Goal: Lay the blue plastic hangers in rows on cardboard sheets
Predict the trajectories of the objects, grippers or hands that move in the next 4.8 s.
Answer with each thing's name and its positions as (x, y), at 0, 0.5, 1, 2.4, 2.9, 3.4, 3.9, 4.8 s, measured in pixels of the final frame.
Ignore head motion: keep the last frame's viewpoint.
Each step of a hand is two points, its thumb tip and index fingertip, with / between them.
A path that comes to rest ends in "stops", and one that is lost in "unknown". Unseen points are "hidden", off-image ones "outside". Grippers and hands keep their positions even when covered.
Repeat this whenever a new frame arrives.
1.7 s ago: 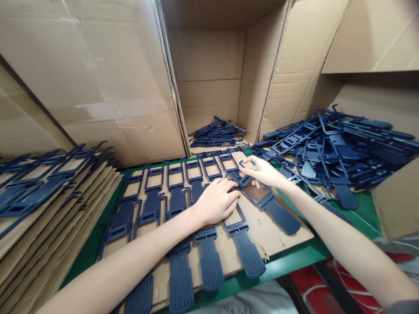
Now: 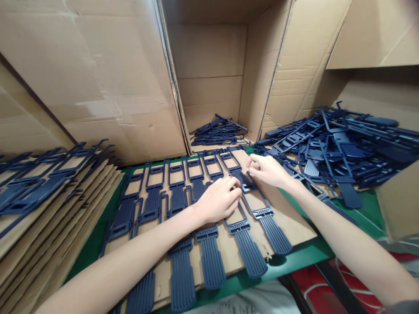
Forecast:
blue plastic hanger: hidden hidden hidden (268, 155) (273, 153) (276, 136) (282, 127) (273, 142)
left hand: (239, 198)/(239, 200) (239, 197)/(240, 198) (240, 201)/(246, 199) (243, 203)/(249, 194) stops
right hand: (251, 170)/(249, 170) (249, 167)/(245, 167) (249, 168)/(246, 171) (267, 159)/(270, 155) (279, 157)/(275, 153) (277, 143)/(278, 139) (281, 140)/(280, 135) (274, 141)/(268, 142)

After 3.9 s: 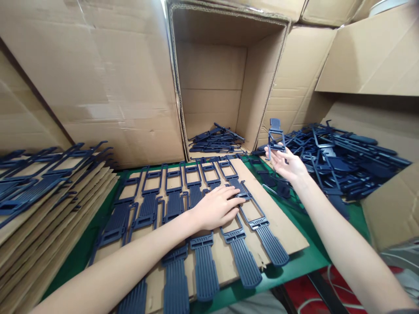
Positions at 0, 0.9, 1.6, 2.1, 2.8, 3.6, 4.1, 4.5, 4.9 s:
blue plastic hanger: (277, 140) (268, 153) (278, 148) (282, 153) (258, 170) (252, 175) (246, 175) stops
right hand: (276, 152)/(276, 147) (269, 152)/(265, 153) (293, 147)/(288, 152) (295, 144)/(286, 146) (254, 165)/(254, 160) (249, 172)/(250, 167) (253, 169)/(252, 165) (262, 175)/(254, 166) (272, 168)/(260, 165)

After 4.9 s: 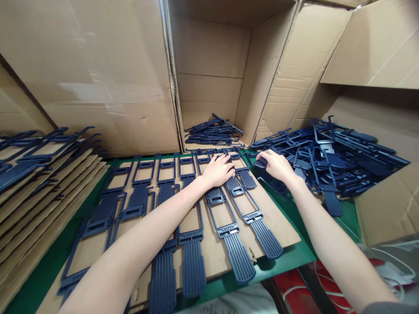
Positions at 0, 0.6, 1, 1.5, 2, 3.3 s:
blue plastic hanger: (263, 164) (299, 135) (257, 142) (274, 171) (302, 197) (272, 201)
right hand: (269, 163)/(257, 160) (302, 136)/(311, 130) (278, 143)/(271, 140) (262, 156)/(253, 160) (285, 170)/(286, 180) (264, 181)/(265, 187)

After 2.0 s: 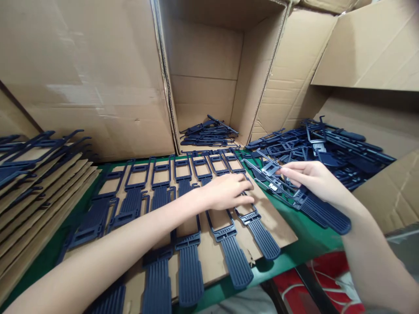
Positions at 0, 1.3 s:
blue plastic hanger: (298, 197) (268, 202)
left hand: (256, 200)/(253, 192) (246, 214)/(251, 205)
right hand: (281, 171)/(282, 180) (260, 182)/(261, 187)

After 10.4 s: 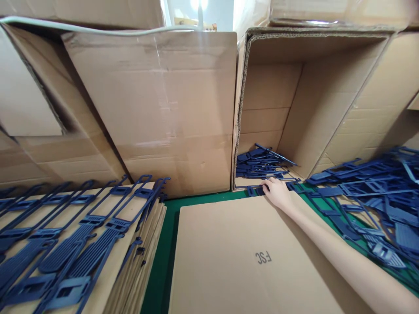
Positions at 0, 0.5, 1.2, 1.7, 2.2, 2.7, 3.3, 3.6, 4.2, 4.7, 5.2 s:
blue plastic hanger: (263, 189) (264, 188) (238, 237) (235, 240) (217, 251) (201, 251) (200, 241) (199, 243) (197, 243) (198, 243) (199, 233)
blue plastic hanger: (298, 188) (298, 188) (298, 188) (298, 188) (298, 188) (298, 188) (298, 188) (282, 192) (284, 189) (305, 185) outside
right hand: (265, 185)/(263, 185) (268, 182)/(265, 183) (238, 225)/(240, 223) (238, 229)/(237, 223) (232, 256)/(226, 252) (232, 294)/(216, 274) (250, 215)/(241, 210) (275, 186)/(273, 185) (276, 188)/(275, 183) (287, 169)/(285, 165) (237, 279)/(215, 261)

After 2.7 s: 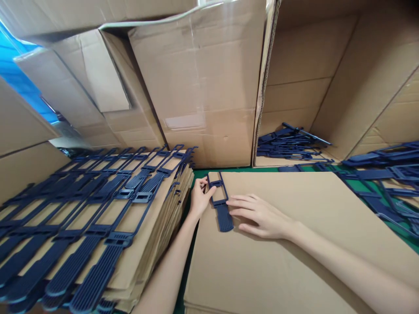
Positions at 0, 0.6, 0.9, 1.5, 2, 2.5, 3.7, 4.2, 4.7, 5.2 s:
blue plastic hanger: (219, 201) (218, 199) (217, 199) (216, 199) (217, 199) (218, 192) (220, 198) (219, 200) (218, 200) (218, 197)
blue plastic hanger: (304, 168) (304, 168) (304, 167) (306, 165) (330, 156) (227, 209) (232, 277) (222, 284) (214, 274) (211, 271)
right hand: (241, 228)/(230, 216) (265, 180)/(257, 177) (297, 163)/(296, 163) (299, 166)/(299, 161) (312, 142)/(311, 137) (245, 208)/(229, 197) (231, 233)/(224, 228) (223, 243)/(218, 237) (220, 237)/(219, 234) (218, 234)/(216, 228)

